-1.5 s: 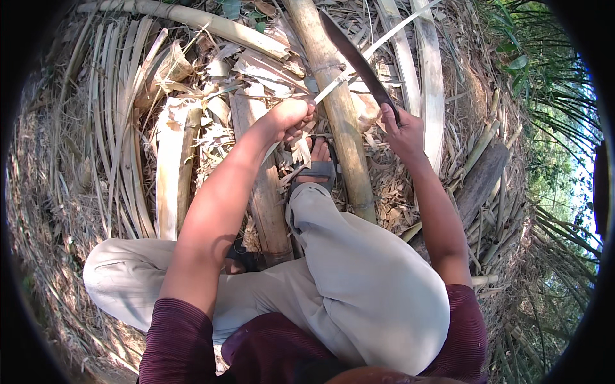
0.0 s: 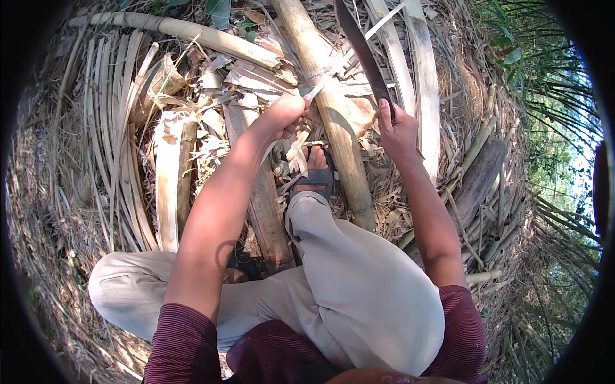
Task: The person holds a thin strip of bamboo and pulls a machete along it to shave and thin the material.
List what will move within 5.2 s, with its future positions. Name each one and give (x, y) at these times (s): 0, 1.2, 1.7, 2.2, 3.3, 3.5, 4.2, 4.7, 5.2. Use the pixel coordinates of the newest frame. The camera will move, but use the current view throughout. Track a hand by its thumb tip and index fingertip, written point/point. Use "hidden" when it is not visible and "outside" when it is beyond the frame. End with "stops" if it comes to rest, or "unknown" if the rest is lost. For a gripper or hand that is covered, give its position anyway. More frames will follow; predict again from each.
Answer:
machete: (365, 58) (347, 70) (360, 54) (357, 50) (333, 77) (373, 45) (361, 49) (276, 108) (269, 86)
thin bamboo strip: (317, 89) (306, 87) (306, 89) (305, 93) (305, 94) (304, 93) (303, 94) (281, 113) (279, 122)
left hand: (309, 96)/(299, 112) (296, 106)/(290, 114) (297, 102)/(290, 115) (296, 109)/(291, 117) (297, 105)/(291, 118) (298, 105)/(293, 118) (295, 107)/(291, 121) (280, 117)/(277, 146) (273, 138)/(273, 172)
right hand: (380, 102)/(378, 114) (360, 99)/(365, 111) (366, 92)/(361, 111) (368, 89)/(364, 108) (352, 97)/(363, 116) (378, 73)/(372, 100) (370, 82)/(371, 104) (328, 135)/(326, 110) (320, 117)/(328, 103)

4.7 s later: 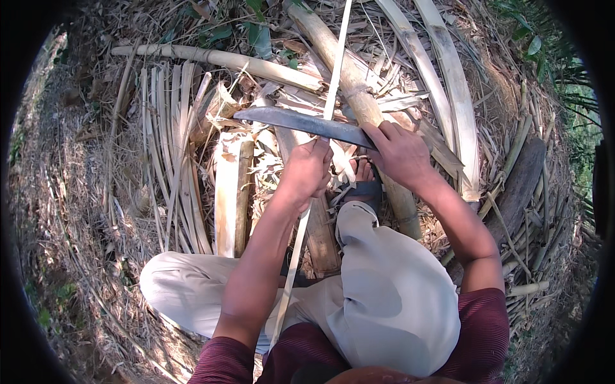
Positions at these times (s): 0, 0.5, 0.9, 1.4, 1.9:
machete: (322, 127) (314, 107) (324, 130) (317, 68) (294, 149)
thin bamboo strip: (326, 130) (324, 136) (335, 151) (284, 151) (305, 175)
left hand: (326, 133)/(325, 159) (319, 151)/(321, 179) (331, 166)/(333, 199) (281, 179)/(285, 211) (312, 206)/(314, 243)
right hand: (370, 148)/(366, 125) (361, 132)/(367, 119) (370, 104)/(376, 103) (384, 107)/(395, 103) (352, 109)/(352, 100)

